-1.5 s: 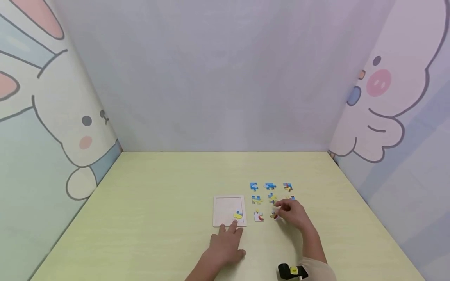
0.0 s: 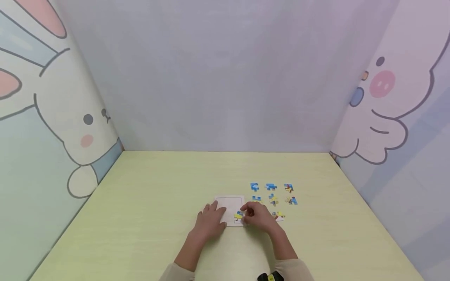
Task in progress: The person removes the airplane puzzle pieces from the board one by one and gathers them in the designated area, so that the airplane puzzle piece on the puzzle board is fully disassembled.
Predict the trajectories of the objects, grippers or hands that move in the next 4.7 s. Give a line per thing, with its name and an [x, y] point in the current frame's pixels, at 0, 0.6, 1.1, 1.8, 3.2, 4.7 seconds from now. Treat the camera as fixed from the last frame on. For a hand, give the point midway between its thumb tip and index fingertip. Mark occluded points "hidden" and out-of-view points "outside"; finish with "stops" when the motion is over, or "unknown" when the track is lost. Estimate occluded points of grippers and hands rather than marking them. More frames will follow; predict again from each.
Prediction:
yellow, blue and white corner puzzle piece: [239, 217] [239, 217] [238, 218] [238, 217] [277, 213] [298, 216]
right hand: [243, 219] [240, 220] [242, 218] [241, 216] [281, 213] [304, 216]

